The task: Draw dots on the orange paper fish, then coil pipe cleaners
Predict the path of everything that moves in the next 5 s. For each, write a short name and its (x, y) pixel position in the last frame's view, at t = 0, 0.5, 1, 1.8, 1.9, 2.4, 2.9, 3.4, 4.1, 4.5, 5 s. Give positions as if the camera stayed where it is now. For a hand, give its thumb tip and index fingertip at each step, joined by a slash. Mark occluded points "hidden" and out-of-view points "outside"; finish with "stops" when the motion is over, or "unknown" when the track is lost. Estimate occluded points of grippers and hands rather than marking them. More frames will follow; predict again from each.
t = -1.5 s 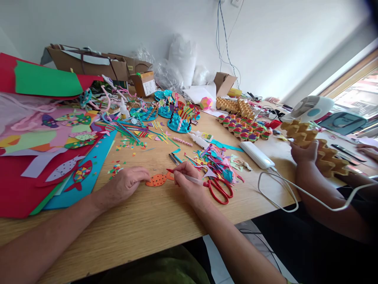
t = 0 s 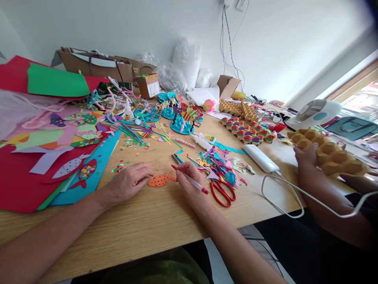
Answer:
red marker pen: (191, 180) (186, 183) (180, 189) stops
left hand: (149, 176)/(154, 178) (145, 176)/(155, 184) (146, 178)/(157, 185) stops
right hand: (177, 172)/(177, 172) (171, 180)/(171, 181) (166, 184)/(164, 186) stops

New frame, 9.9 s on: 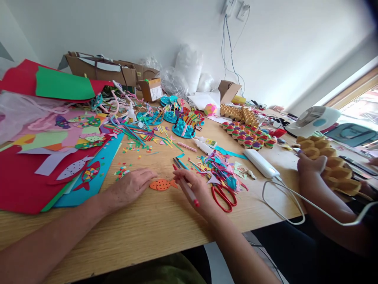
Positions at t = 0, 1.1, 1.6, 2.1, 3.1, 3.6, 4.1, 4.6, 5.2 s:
orange dotted paper fish: (161, 185) (161, 183) (161, 185) (159, 177) (91, 139) (59, 147) (52, 163) (69, 170) (73, 172)
red marker pen: (186, 185) (174, 175) (171, 175) (171, 168) (169, 166) (167, 170) (165, 171) stops
left hand: (151, 179)/(158, 178) (153, 185)/(159, 181) (151, 184)/(157, 183) (153, 175)/(156, 172) (80, 136)/(82, 135) (52, 137)/(61, 142) (60, 151)/(68, 157) (73, 155)/(84, 162) (66, 125)/(74, 125)
right hand: (178, 179)/(172, 177) (174, 186)/(175, 183) (173, 186)/(170, 183) (169, 181)/(169, 179) (165, 176)/(165, 178) (166, 179)/(165, 182) stops

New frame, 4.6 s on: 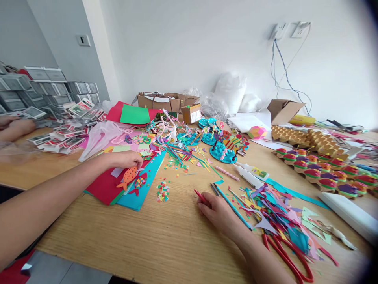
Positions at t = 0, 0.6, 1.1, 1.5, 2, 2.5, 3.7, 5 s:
orange dotted paper fish: (129, 176) (131, 178) (131, 178) (131, 178) (132, 176) (125, 157) (128, 174) (131, 149)
lavender dotted paper fish: hidden hidden hidden hidden (123, 180) (119, 166) hidden hidden
red paper fish with confetti: (140, 182) (140, 182) (140, 182) (140, 182) (140, 182) (140, 182) (140, 182) (143, 155)
left hand: (132, 165)/(137, 171) (134, 143)/(138, 143) (132, 154)/(133, 156) (131, 177)/(139, 171) (131, 173)/(137, 169) (126, 156)/(129, 156) (133, 169)/(135, 165) (137, 148)/(137, 146)

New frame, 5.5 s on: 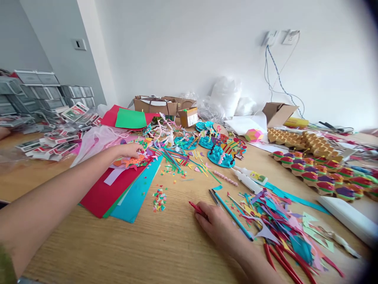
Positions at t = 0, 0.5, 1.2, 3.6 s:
red marker pen: (197, 208) (196, 208) (196, 209) (196, 196)
right hand: (198, 214)/(198, 221) (198, 214)/(198, 222) (198, 214)/(197, 221) (205, 208)/(195, 200)

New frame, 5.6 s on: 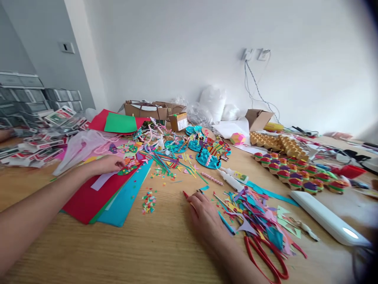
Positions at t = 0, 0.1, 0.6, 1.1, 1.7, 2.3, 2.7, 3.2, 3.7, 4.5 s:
red marker pen: (187, 197) (187, 197) (187, 196) (187, 196) (187, 196) (187, 195) (187, 195) (187, 194) (191, 193) (192, 191)
right hand: (193, 206)/(185, 204) (193, 206)/(185, 205) (193, 206)/(185, 206) (193, 207)/(185, 206) (192, 206)/(185, 208) (193, 206)/(186, 210) (192, 206)/(185, 208) (193, 205)/(186, 207) (194, 205)/(188, 205) (195, 199)/(191, 197)

